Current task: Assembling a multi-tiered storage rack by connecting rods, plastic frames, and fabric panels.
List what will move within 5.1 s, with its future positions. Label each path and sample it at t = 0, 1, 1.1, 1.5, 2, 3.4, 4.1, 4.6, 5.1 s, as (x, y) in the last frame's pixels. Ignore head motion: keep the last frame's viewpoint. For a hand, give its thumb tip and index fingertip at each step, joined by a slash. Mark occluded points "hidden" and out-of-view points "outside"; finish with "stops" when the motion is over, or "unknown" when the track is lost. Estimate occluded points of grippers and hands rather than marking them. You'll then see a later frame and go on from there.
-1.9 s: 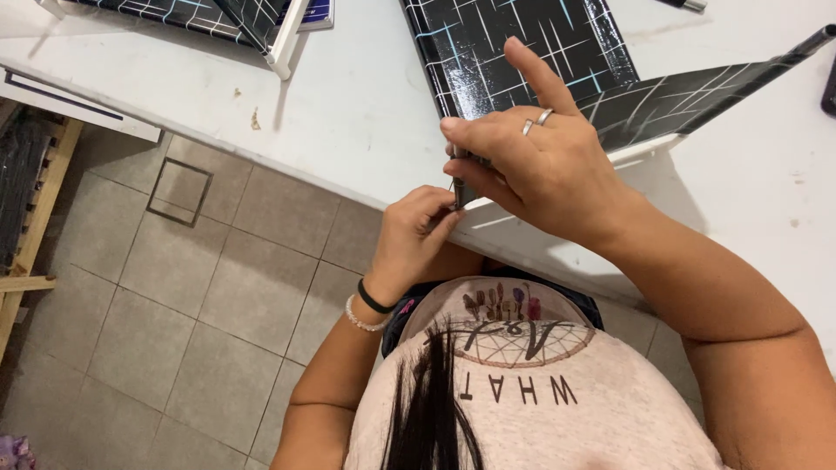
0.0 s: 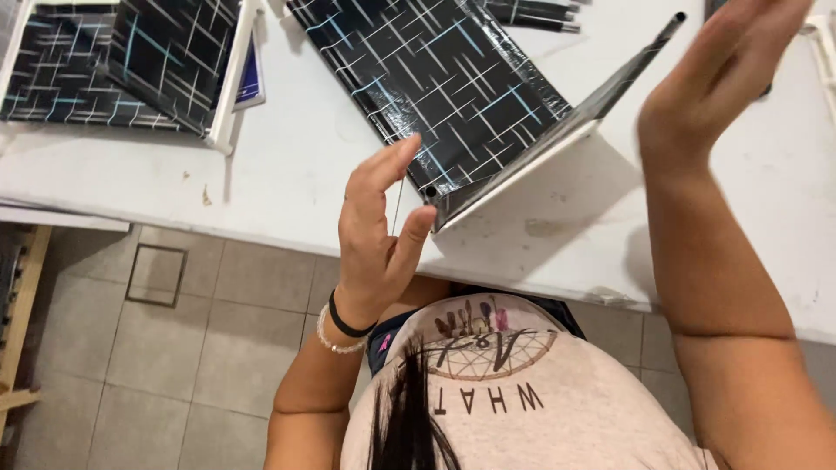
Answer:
assembled black rack tier with white frames: (438, 85) (403, 42) (404, 40) (411, 43) (425, 63) outside (7, 33) outside outside
left hand: (427, 211)/(415, 153) (422, 175)/(461, 187) (421, 174)/(455, 190) (423, 171)/(455, 186) (444, 231)/(443, 217) outside (134, 106)/(135, 117) (152, 118)/(124, 106) (148, 126)/(124, 120)
right hand: (710, 37)/outside (691, 5)/outside (693, 11)/(690, 5) (690, 12)/(689, 3) (661, 79)/(623, 79) (672, 118)/(633, 73) (629, 110)/(598, 87) (616, 111)/(580, 94) (483, 17)/outside

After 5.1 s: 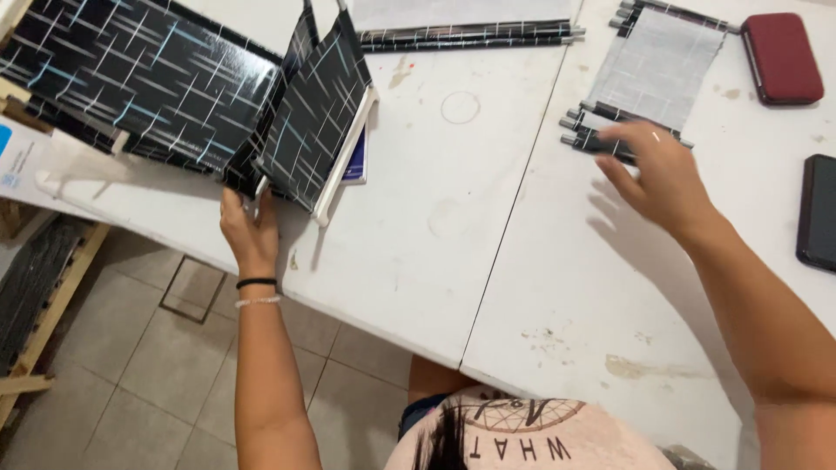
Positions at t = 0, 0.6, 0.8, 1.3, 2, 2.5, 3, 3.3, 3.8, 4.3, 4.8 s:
assembled black rack tier with white frames: (150, 85) (170, 78) (170, 78) (170, 78) (170, 78) (170, 78) (170, 78) (170, 78) (170, 78) hidden hidden
black patterned fabric panel with rods: (464, 13) outside outside outside (577, 112) (631, 209) (661, 241) (646, 276) (616, 305) (588, 299) (608, 301)
left hand: (266, 191)/(248, 182) (299, 259)/(262, 256) (322, 257)/(293, 248) (381, 253)/(362, 236) (529, 200)/(490, 184) (555, 205)/(535, 142) (606, 135)/(642, 93) (649, 200)/(673, 177) (628, 231)/(644, 215) stops
right hand: (603, 158)/(603, 136) (561, 40)/(559, 18) (558, 42)/(561, 25) (610, 5)/outside outside (695, 334)/(693, 320) (505, 404)/(498, 403) (465, 384)/(455, 398) (456, 354)/(429, 380) (685, 373)/(670, 322) (757, 270)/(787, 237)

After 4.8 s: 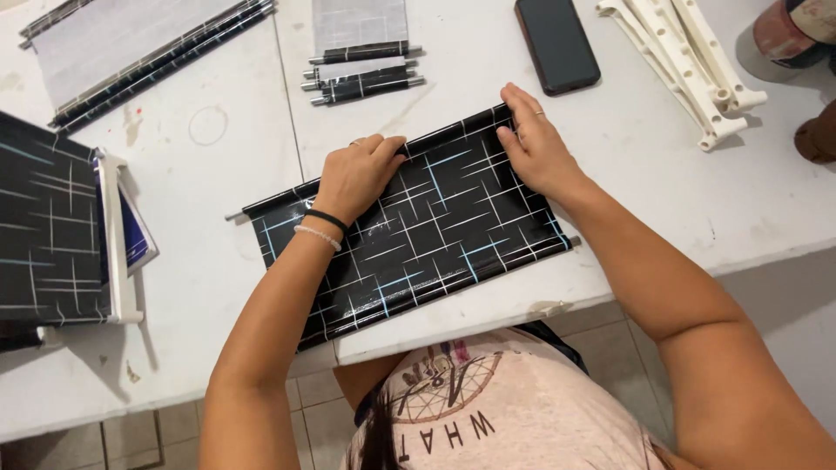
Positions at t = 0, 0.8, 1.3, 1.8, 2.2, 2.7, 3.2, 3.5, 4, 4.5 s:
white plastic side frame: (712, 46) (712, 46) (712, 46) (712, 46) (714, 48) (632, 101) (650, 111) (669, 113) (585, 147) (564, 141)
left hand: (401, 157)/(401, 142) (403, 162)/(402, 148) (401, 160)/(400, 145) (399, 161)/(399, 147) (398, 162)/(399, 147) (460, 159)/(428, 93) (513, 190)/(492, 183) (507, 146)/(495, 121) (504, 127)/(497, 120) (504, 113)/(499, 106)
right hand: (502, 132)/(505, 93) (532, 106)/(529, 93) (568, 256)/(573, 240) (632, 139)/(640, 121) (709, 62)/(733, 67) (670, 80)/(679, 69) (640, 71)/(650, 9) outside/(659, 11) (551, 98)/(535, 88) (538, 106)/(519, 93)

